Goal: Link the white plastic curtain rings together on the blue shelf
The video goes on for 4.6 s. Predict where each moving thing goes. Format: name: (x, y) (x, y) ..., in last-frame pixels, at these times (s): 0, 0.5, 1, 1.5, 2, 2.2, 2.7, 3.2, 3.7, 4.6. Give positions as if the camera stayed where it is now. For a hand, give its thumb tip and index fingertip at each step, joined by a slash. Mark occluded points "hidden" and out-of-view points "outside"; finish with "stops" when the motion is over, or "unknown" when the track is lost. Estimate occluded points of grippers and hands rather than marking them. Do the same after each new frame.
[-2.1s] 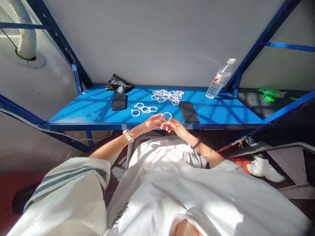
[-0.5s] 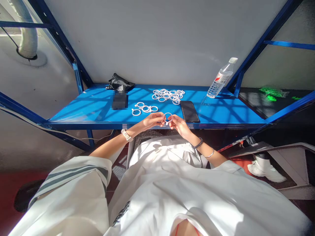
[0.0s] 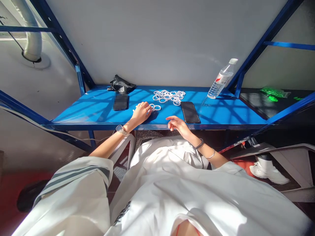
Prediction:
white plastic curtain ring: hidden hidden (176, 103) (167, 114) stops
left hand: (151, 110)/(151, 111) (157, 116)/(161, 112) (154, 112)/(155, 108) (163, 123)/(168, 116) (163, 124)/(167, 116) (163, 124)/(167, 116) (163, 124)/(168, 117) (163, 124)/(166, 119) (163, 124)/(166, 119) (163, 127)/(168, 120)
right hand: (170, 121)/(167, 120) (171, 114)/(167, 113) (168, 110)/(170, 106) (167, 123)/(163, 119) (168, 125)/(163, 120) (168, 125)/(163, 120) (169, 124)/(163, 117) (169, 124)/(164, 119) (169, 124)/(164, 118) (170, 126)/(164, 122)

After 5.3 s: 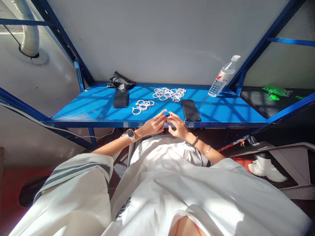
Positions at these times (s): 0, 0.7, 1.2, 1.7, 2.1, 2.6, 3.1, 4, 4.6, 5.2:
right hand: (169, 125)/(165, 122) (172, 120)/(168, 115) (173, 117)/(169, 109) (172, 115)/(167, 112) (171, 115)/(169, 117) (172, 115)/(170, 116) (168, 118)/(168, 119) stops

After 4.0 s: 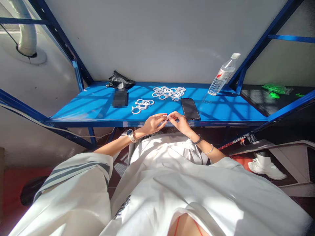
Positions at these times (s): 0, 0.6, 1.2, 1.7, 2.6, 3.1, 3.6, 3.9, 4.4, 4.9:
left hand: (166, 122)/(168, 120) (166, 121)/(167, 119) (165, 118)/(166, 118) (165, 121)/(166, 121) (165, 119)/(167, 118) (166, 121)/(168, 118) (167, 122)/(167, 117) (166, 118)/(165, 110) (166, 117)/(167, 109) (165, 116)/(164, 115)

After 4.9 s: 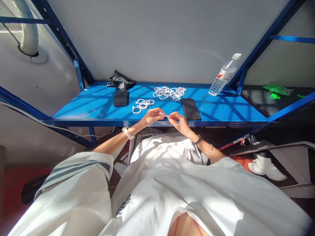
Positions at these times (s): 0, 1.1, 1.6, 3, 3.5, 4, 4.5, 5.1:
left hand: (166, 116)/(165, 115) (166, 114)/(162, 122) (167, 115)/(162, 123) (168, 124)/(168, 117) (168, 124)/(169, 114) stops

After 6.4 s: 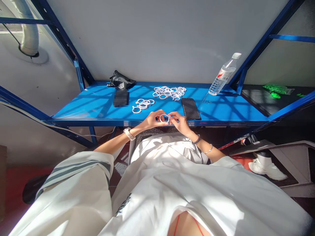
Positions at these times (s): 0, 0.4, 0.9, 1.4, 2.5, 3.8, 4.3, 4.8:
left hand: (169, 125)/(167, 117) (168, 124)/(167, 117) (169, 123)/(167, 115) (168, 121)/(167, 118) (166, 117)/(166, 120) (168, 121)/(169, 114) (168, 122)/(170, 113) (165, 114)/(168, 116)

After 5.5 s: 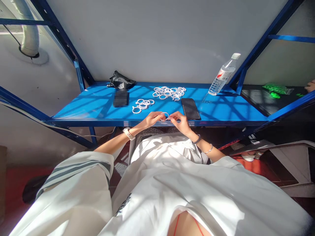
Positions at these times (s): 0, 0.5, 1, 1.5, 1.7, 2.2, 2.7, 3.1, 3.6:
left hand: (164, 114)/(164, 121) (165, 116)/(167, 120) (168, 122)/(168, 117) (168, 121)/(168, 113) stops

